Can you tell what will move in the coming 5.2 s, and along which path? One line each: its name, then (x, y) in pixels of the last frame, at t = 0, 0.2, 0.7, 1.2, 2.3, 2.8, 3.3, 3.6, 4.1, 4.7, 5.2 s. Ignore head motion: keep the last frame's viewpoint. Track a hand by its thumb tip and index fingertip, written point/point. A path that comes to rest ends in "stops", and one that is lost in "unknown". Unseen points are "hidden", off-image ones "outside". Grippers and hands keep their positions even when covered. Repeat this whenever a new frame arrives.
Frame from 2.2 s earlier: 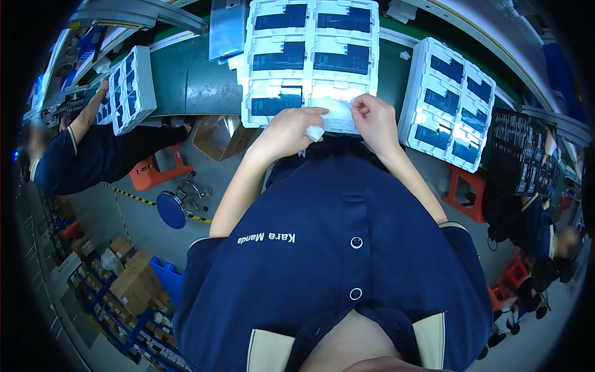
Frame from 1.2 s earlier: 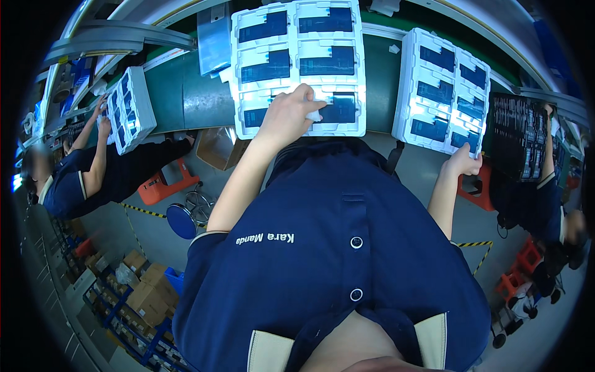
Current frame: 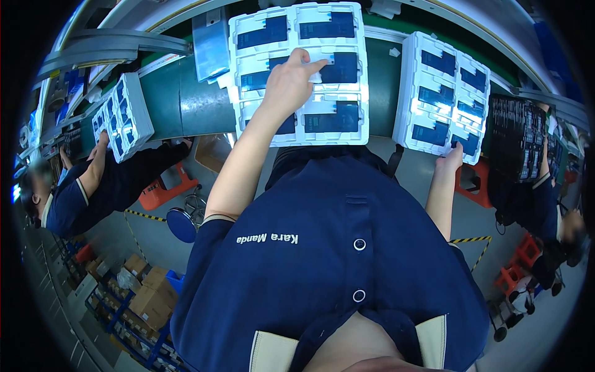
white six-pocket plastic tray: (452, 98) (450, 98) (450, 101) (449, 101) (465, 98) (361, 73) (312, 66) (306, 69) stops
bunch of white foam sheets: (314, 75) (311, 73) (278, 86) (283, 86) (247, 89) (238, 91) (256, 93) (252, 95) (220, 119) (231, 117) (254, 127)
dark notched flat panel: (430, 134) (430, 134) (430, 134) (430, 134) (450, 123) (340, 131) (291, 119) (283, 121) hidden hidden (276, 114)
dark notched flat panel: (436, 96) (436, 96) (436, 96) (436, 96) (450, 85) (333, 73) (284, 70) (277, 73) (262, 75) stops
dark notched flat panel: (439, 62) (439, 62) (439, 62) (439, 62) (443, 53) (321, 29) (277, 28) (274, 31) (262, 33) stops
dark notched flat panel: (473, 79) (473, 79) (473, 79) (473, 79) (480, 76) (385, 35) (336, 22) (332, 26) stops
dark notched flat panel: (470, 110) (470, 110) (470, 110) (470, 110) (484, 108) (391, 79) (334, 65) (323, 70) (297, 72) stops
dark notched flat panel: (466, 143) (466, 143) (466, 143) (466, 143) (484, 144) (393, 132) (334, 116) (322, 120) (278, 122) stops
thin white foam sheet: hidden hidden hidden hidden hidden hidden hidden hidden hidden (251, 102) (307, 80)
left hand: (304, 81)/(324, 64) (301, 82)/(318, 61) (281, 84)/(286, 62) (288, 82)/(283, 50) (253, 85)/(248, 63) (243, 84)/(239, 71) (260, 90)/(244, 67) (256, 89)/(239, 68) (206, 100)/(227, 80) (222, 99)/(231, 93) (258, 131)/(254, 121)
right hand: (457, 142)/(454, 142) (460, 140)/(457, 134) (468, 149)/(461, 133) (474, 154)/(465, 141) (480, 155)/(481, 140) (390, 147)/(384, 124) (348, 126)/(341, 136) (333, 133)/(349, 155) (231, 121)/(246, 99) (270, 98)/(270, 96) (320, 92)/(323, 84)

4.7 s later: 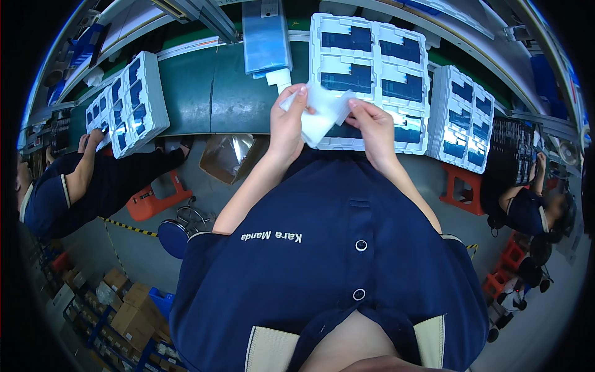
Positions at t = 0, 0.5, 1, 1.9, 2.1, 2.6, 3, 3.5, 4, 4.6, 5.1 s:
bunch of white foam sheets: (311, 113) (324, 129) (317, 144) (328, 117) (323, 108) (315, 93) (328, 81) (321, 107) (319, 79) (328, 73) (325, 66)
dark notched flat panel: hidden (348, 120) (347, 149) (350, 126) stops
dark notched flat panel: (347, 80) (347, 80) (347, 80) (347, 80) (347, 80) (347, 80) (351, 78) (349, 119) (349, 85) (348, 88) (347, 91)
thin white foam sheet: (335, 102) (375, 93) (342, 126) hidden hidden hidden hidden hidden hidden hidden hidden
thin white foam sheet: hidden hidden hidden hidden hidden (336, 79) (373, 63) (342, 77) (348, 66) hidden hidden
left hand: (309, 92)/(312, 89) (329, 134)/(324, 123) (325, 146)/(324, 140) (331, 119)/(335, 107) (323, 98)/(325, 72) (316, 73)/(318, 68) (328, 88)/(326, 77) (323, 111)/(325, 104) (331, 86)/(328, 81) (335, 52)/(335, 44) (329, 40)/(327, 42)
right hand: (354, 103)/(348, 101) (387, 106)/(389, 99) (360, 126)/(360, 117) (376, 111)/(380, 100) (349, 109)/(349, 98) (358, 87)/(355, 85) (389, 71)/(389, 64) (360, 80)/(357, 70) (376, 66)/(377, 57) (348, 74)/(349, 66) (347, 65)/(350, 61)

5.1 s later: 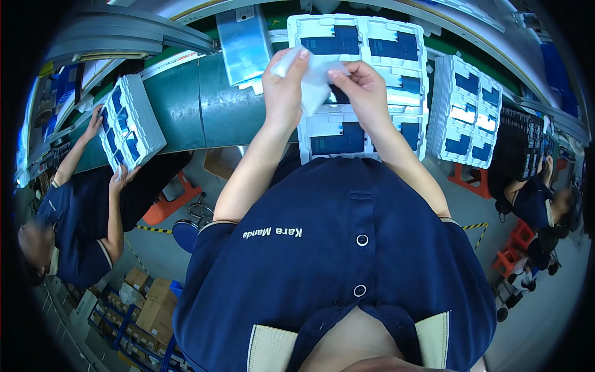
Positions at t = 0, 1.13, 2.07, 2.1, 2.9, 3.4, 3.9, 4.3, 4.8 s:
bunch of white foam sheets: (306, 82) (304, 78) (305, 43) (305, 44) (360, 56) (373, 40) (371, 73) (364, 58) (371, 45)
dark notched flat panel: (331, 43) (337, 84) (336, 43) (337, 42) stops
dark notched flat panel: (393, 47) (393, 47) (393, 47) (393, 47) (393, 47) (394, 47) (399, 88) (393, 66) (392, 47)
thin white foam sheet: (325, 69) (325, 42) hidden hidden hidden hidden hidden hidden hidden
thin white foam sheet: hidden hidden hidden hidden (377, 50) (407, 29) (387, 45) (385, 44) hidden
left hand: (306, 52)/(306, 52) (308, 82)/(309, 76) (312, 46)/(313, 37) (312, 46)/(314, 37) (362, 30)/(358, 26) (373, 52)/(365, 38) (371, 82)/(373, 75) (372, 66)/(366, 58) (374, 51)/(378, 37)
right hand: (332, 75)/(335, 69) (345, 42)/(347, 33) (368, 39)/(371, 33) (368, 39)/(371, 33) (390, 50)/(387, 47) (425, 33)/(426, 29) (400, 45)/(401, 42) (405, 41)/(412, 23) (407, 49)/(410, 43)

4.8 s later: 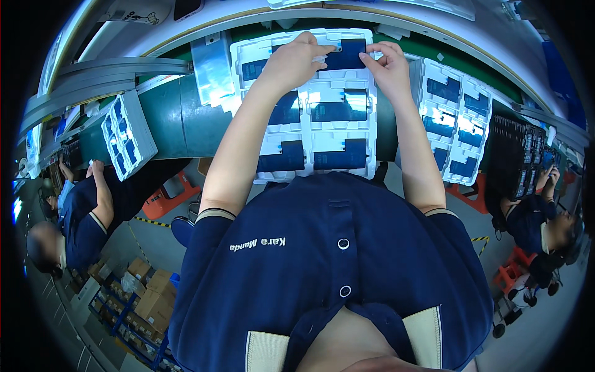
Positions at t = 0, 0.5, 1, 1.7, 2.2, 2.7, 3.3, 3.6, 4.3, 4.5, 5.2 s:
bunch of white foam sheets: (319, 59) (308, 99) (317, 110) (321, 112) (306, 145) (321, 143) (328, 148) (327, 147) (328, 139) (326, 166) (316, 185)
dark notched flat panel: (339, 108) (339, 108) (339, 108) (343, 104) (337, 148) (348, 144) (353, 143) (354, 144) (341, 108) stops
dark notched flat panel: (339, 156) (339, 156) (339, 156) (339, 156) (339, 156) (339, 156) (339, 156) (339, 156) (339, 156) (345, 152) (341, 186)
thin white foam sheet: hidden hidden (334, 100) (359, 84) (334, 100) (330, 104) (334, 109) (334, 114) hidden hidden hidden
thin white foam sheet: hidden hidden hidden hidden (325, 83) (330, 80) (336, 78) (352, 81) (406, 87) (394, 99) (333, 151)
left hand: (321, 64)/(328, 49) (306, 71)/(307, 60) (314, 88)/(312, 82) (325, 122)/(318, 103) (309, 149)/(309, 141) (324, 150)/(324, 143) (333, 155)/(330, 147) (335, 152)/(332, 144) (322, 138)/(325, 122) (328, 170)/(326, 153) (318, 189)/(318, 183)
right hand: (361, 57)/(366, 50) (331, 84)/(335, 73) (346, 94)/(347, 90) (380, 91)/(379, 86) (354, 93)/(353, 92) (353, 89)/(352, 83) (354, 94)/(350, 89) (371, 97)/(364, 92) (408, 109)/(405, 102) (403, 118)/(404, 107) (358, 153)/(356, 139)

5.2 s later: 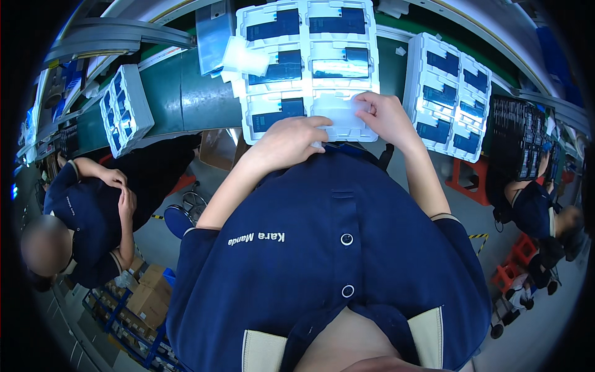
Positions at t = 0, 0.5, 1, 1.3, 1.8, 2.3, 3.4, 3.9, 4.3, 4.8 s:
bunch of white foam sheets: (317, 145) (317, 127) (282, 118) (278, 114) (223, 76) (231, 87) (221, 87) (222, 83) (222, 80) (229, 83)
bunch of white foam sheets: (244, 60) (244, 60) (244, 60) (244, 60) (245, 58) (243, 50) (219, 47) (221, 44) (225, 39) (229, 42)
dark notched flat panel: (344, 149) (348, 130) (353, 118) (347, 118) (347, 118) (347, 118) (347, 118) (336, 114) (343, 112) (345, 114)
left hand: (319, 150)/(319, 143) (328, 136)/(329, 128) (337, 122)/(336, 112) (336, 109)/(330, 92) (241, 65)/(226, 60) (228, 54)/(224, 54) (206, 56)/(210, 52) (210, 50)/(213, 47) (211, 46)/(215, 43) (217, 49)/(221, 45)
right hand: (361, 115)/(358, 102) (369, 104)/(371, 82) (355, 69)/(362, 49) (353, 70)/(358, 48) (460, 131)/(468, 138) (463, 140)/(455, 134) (343, 136)/(376, 104) (338, 130)/(353, 97) (352, 127)/(356, 95) (372, 120)/(369, 96)

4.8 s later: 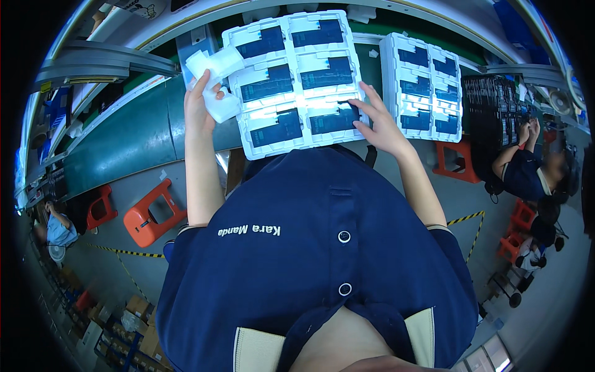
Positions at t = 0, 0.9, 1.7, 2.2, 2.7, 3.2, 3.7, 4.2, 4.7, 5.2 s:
white six-pocket plastic tray: (430, 87) (431, 89) (394, 78) (298, 75) (305, 72) (289, 78) stops
bunch of white foam sheets: (221, 104) (215, 99) (192, 119) (188, 130) (198, 137) (211, 143) (206, 145) (206, 133) (219, 132) (226, 128)
bunch of white foam sheets: (218, 64) (211, 56) (183, 81) (179, 92) (192, 100) (194, 97) (239, 116) hidden hidden hidden
left hand: (207, 72)/(210, 69) (198, 66)/(201, 63) (172, 93)/(176, 87) (170, 102)/(174, 96) (183, 106)/(188, 101) (189, 107)/(197, 95) (174, 119)/(197, 105) (193, 116)/(190, 98) (228, 125)/(200, 102) (208, 111)/(212, 103)
right hand: (360, 121)/(354, 99) (442, 130)/(430, 128) (412, 138)/(406, 120) (319, 129)/(316, 125) (320, 125)/(310, 156) (273, 128)/(279, 138) (239, 91)/(234, 77) (215, 139)/(207, 122) (246, 93)/(215, 107) (246, 110)/(250, 117)

